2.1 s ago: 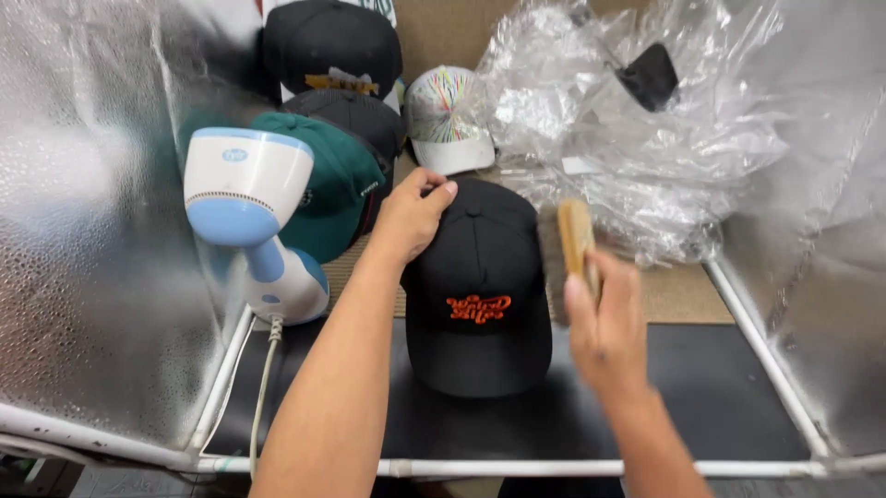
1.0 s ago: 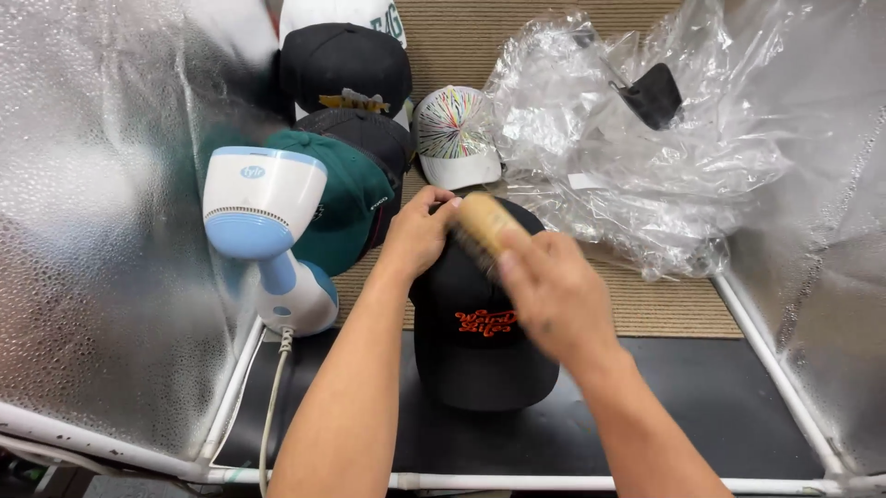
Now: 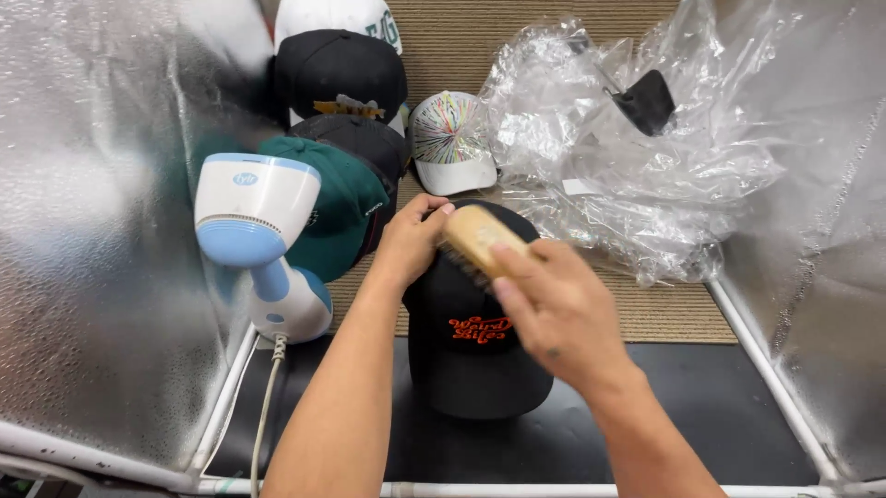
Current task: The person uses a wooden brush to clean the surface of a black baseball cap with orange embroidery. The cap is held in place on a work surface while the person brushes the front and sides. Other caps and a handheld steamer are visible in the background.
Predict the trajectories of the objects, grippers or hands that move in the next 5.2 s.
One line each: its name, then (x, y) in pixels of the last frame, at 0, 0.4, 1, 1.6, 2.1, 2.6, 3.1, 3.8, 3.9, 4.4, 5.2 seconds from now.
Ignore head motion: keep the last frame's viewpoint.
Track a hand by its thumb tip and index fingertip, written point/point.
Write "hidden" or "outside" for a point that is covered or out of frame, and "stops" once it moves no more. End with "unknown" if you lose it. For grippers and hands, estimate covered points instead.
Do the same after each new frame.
wooden brush: (486, 249) (578, 262) (543, 195) (521, 208) (571, 248) (556, 253) (566, 232) (437, 203) (430, 206) (513, 210) (466, 187)
left hand: (450, 204)/(449, 200) (448, 204)/(448, 200) (439, 205)/(445, 196) (437, 207)/(442, 198) (440, 206)/(444, 196) (437, 206)/(442, 198) (440, 203)/(444, 196) (445, 199)/(440, 200) (427, 206)/(421, 209) (491, 220)/(501, 192) (467, 185)/(459, 179)
right hand: (561, 257)/(565, 231) (584, 271)/(590, 264) (549, 207)/(557, 194) (540, 216)/(541, 199) (582, 253)/(582, 246) (572, 265)/(579, 248) (573, 242)/(584, 251) (504, 265)/(535, 240) (505, 261)/(539, 238) (487, 284)/(497, 252) (496, 283)/(513, 249)

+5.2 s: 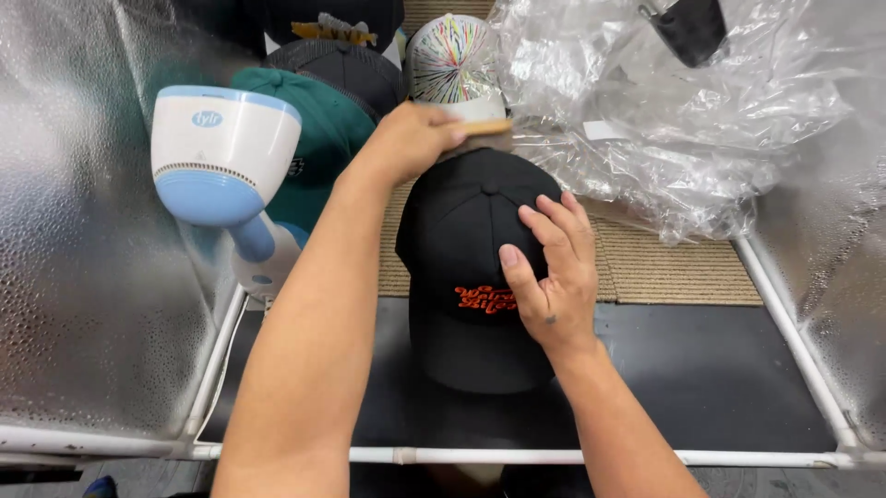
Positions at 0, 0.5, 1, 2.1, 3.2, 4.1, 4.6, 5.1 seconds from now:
wooden brush: (468, 134) (519, 145) (502, 176) (394, 213) (420, 162) (492, 134) (509, 149) (500, 139)
left hand: (469, 131)/(459, 124) (513, 142)/(519, 131) (486, 197)/(498, 171) (393, 237)/(375, 201) (415, 181)/(408, 150) (483, 127)/(488, 119) (496, 151)/(507, 133) (487, 145)/(496, 118)
right hand: (505, 249)/(525, 208) (501, 247)/(519, 209) (497, 249)/(518, 210) (491, 153)/(484, 148) (500, 195)/(529, 180) (495, 214)/(539, 203) stops

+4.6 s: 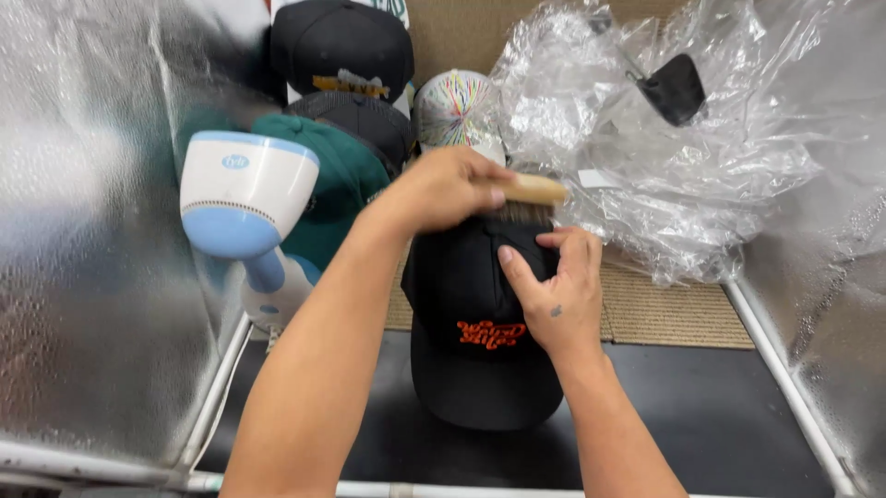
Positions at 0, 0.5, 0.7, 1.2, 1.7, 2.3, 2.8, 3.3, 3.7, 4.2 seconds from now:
wooden brush: (516, 195) (508, 186) (477, 200) (394, 237) (387, 261) (465, 323) (490, 371) (428, 334) (413, 325) (380, 295)
left hand: (504, 196)/(514, 180) (496, 191)/(504, 167) (460, 192)/(462, 184) (389, 259)/(384, 234) (395, 299)/(372, 262) (443, 354)/(423, 308) (448, 360)/(471, 337) (392, 327)/(407, 304) (381, 325)/(388, 297) (399, 320)/(353, 296)
right hand: (501, 256)/(544, 245) (504, 252)/(546, 245) (506, 251)/(546, 246) (541, 233)/(555, 235) (481, 194)/(475, 196) (480, 200)/(473, 200) (476, 195)/(475, 190) stops

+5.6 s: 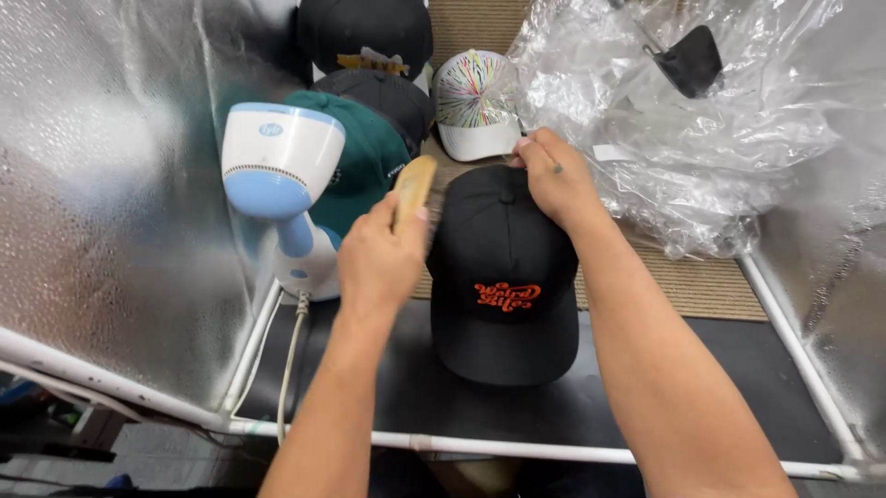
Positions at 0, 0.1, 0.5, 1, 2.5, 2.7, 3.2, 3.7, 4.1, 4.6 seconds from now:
wooden brush: (413, 199) (480, 200) (404, 215) (402, 201) (548, 143) (562, 195) (612, 245) (534, 313) (471, 345) (497, 374)
left hand: (421, 210)/(396, 197) (471, 232)/(466, 211) (410, 225)/(392, 218) (413, 211)/(391, 211) (458, 192)/(448, 202) (459, 192)/(462, 173) stops
right hand: (523, 142)/(516, 158) (525, 138)/(525, 155) (535, 143)/(522, 153) (521, 136)/(522, 135) (564, 154)/(562, 138) (569, 194)/(557, 191) (616, 256)/(630, 233) (558, 365)/(558, 333) (481, 375)/(479, 350) (522, 413)/(512, 386)

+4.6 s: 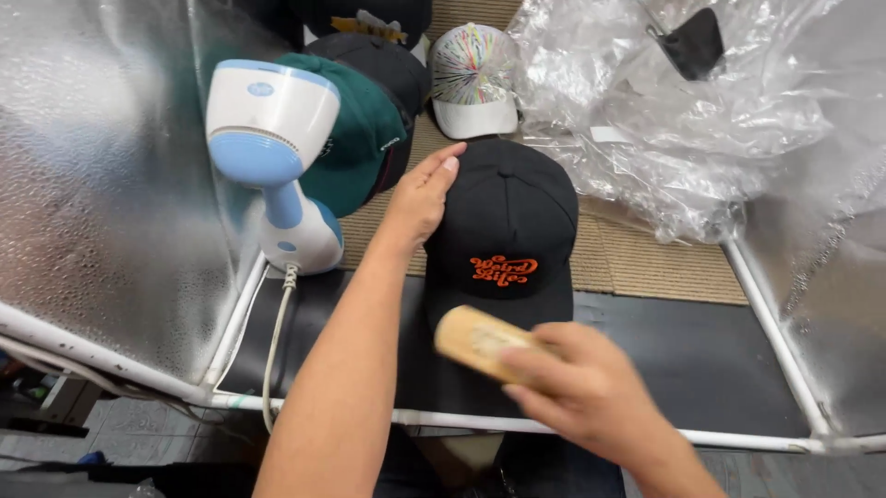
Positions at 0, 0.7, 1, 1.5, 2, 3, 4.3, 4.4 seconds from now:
wooden brush: (491, 347) (449, 328) (487, 304) (473, 315) (499, 294) (587, 239) (529, 209) (547, 180)
left hand: (453, 161)/(465, 149) (454, 158)/(467, 145) (453, 160)/(466, 147) (455, 159)/(468, 146) (456, 158)/(469, 144) (453, 157)/(465, 139) (475, 149)/(484, 137) (472, 150)/(481, 137)
right hand: (514, 386)/(507, 359) (454, 361)/(457, 337) (512, 334)/(505, 317) (501, 331)/(491, 321) (532, 317)/(525, 306) (584, 267)/(606, 239) (546, 255)/(548, 219) (570, 211)/(567, 191)

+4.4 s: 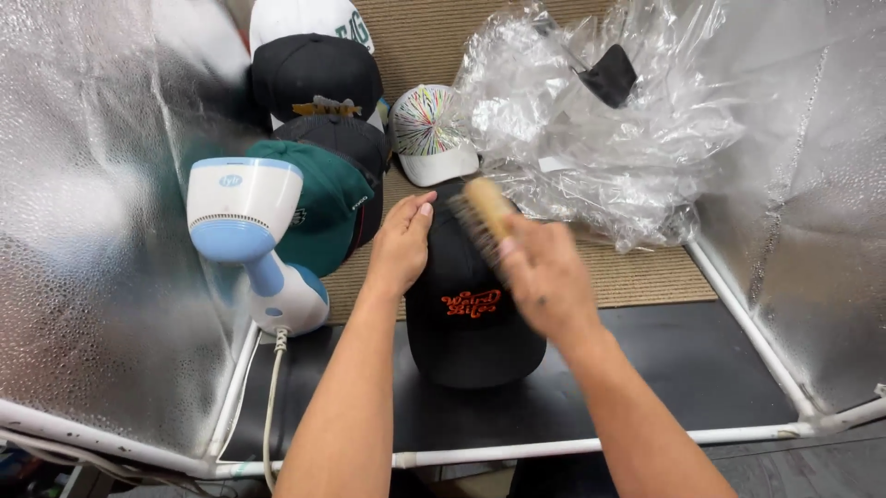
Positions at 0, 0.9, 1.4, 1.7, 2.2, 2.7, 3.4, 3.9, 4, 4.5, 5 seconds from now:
wooden brush: (489, 224) (491, 213) (551, 256) (499, 187) (494, 183) (461, 209) (546, 257) (508, 185) (535, 228) (553, 266) (547, 274)
left hand: (426, 206)/(434, 193) (425, 209)/(431, 194) (418, 209)/(410, 198) (421, 212)/(411, 204) stops
right hand: (512, 248)/(509, 230) (515, 241)/(512, 236) (559, 259)/(558, 254) (513, 189)/(512, 190) (512, 195)/(518, 197) (484, 221)/(479, 207) (554, 261)/(553, 259) (522, 185)/(521, 185) (530, 222)/(536, 223) (566, 273)/(571, 266) (540, 250)/(543, 259)

